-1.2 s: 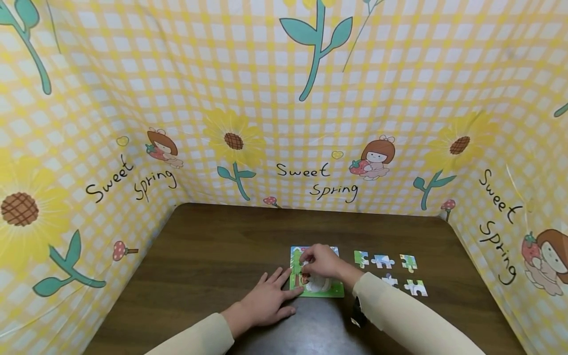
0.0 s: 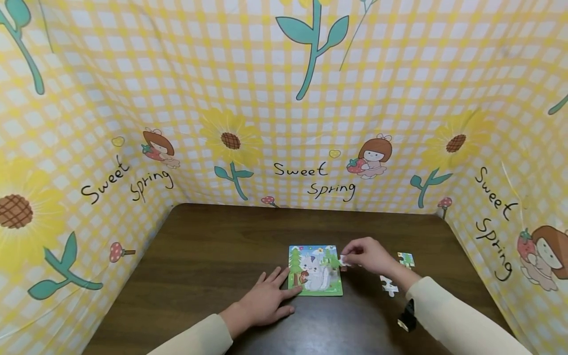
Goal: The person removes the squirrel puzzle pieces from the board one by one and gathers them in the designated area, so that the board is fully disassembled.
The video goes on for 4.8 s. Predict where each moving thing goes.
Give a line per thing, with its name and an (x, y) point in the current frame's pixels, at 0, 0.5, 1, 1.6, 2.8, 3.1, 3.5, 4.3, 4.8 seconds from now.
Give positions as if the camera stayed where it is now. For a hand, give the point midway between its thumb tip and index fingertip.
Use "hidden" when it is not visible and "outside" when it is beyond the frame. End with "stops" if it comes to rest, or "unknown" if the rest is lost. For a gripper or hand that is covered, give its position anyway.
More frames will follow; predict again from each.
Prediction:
puzzle piece with green tree and brown acorn top: (335, 263) (360, 277) (362, 280) (362, 280) hidden hidden hidden hidden hidden
right hand: (332, 257) (354, 270) (356, 271) (356, 273) (321, 277) (320, 277) stops

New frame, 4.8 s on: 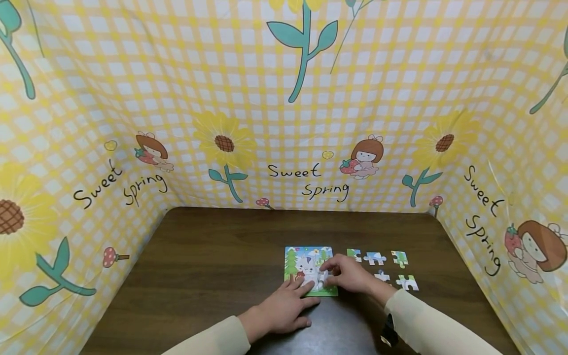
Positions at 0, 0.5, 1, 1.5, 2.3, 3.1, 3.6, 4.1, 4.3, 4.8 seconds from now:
corner puzzle piece with grass and white tail: (328, 287) (330, 283) (371, 288) (408, 307) (414, 310) (415, 304) stops
right hand: (312, 275) (319, 272) (360, 277) (393, 293) (399, 299) (396, 290) (350, 269) (313, 272) (309, 274) (303, 278)

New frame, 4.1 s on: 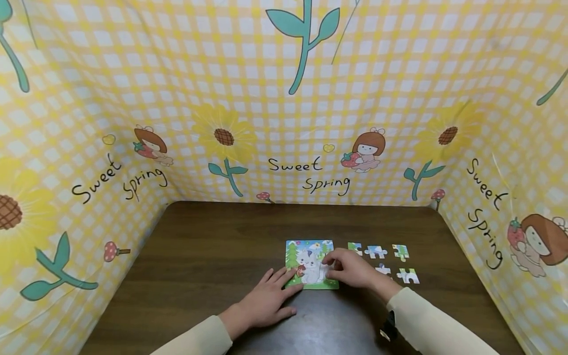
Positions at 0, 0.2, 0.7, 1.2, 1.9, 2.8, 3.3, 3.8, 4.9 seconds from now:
edge puzzle piece with white squirrel body: (312, 280) (312, 280) (311, 281) (311, 281) (311, 281) (314, 281) (315, 281) (322, 279) (382, 286)
right hand: (314, 267) (309, 268) (304, 272) (302, 272) (302, 274) (304, 275) (304, 277) (308, 272) (368, 277)

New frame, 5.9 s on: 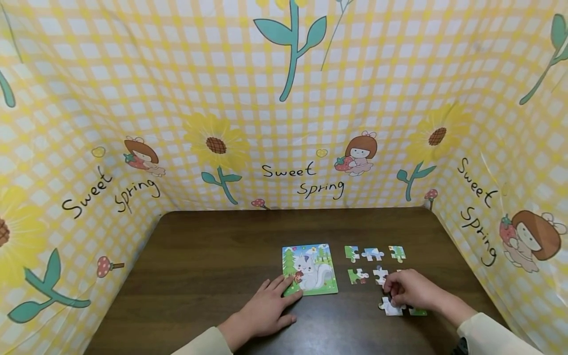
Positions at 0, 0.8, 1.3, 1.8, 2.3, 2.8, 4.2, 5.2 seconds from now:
corner puzzle piece with tree trunk and grass: (292, 289) (292, 289) (292, 289) (292, 289) (293, 286) (292, 286) (343, 284) (366, 305)
right hand: (377, 297) (350, 278) (305, 273) (290, 276) (287, 280) (288, 280) (333, 273) (352, 290)

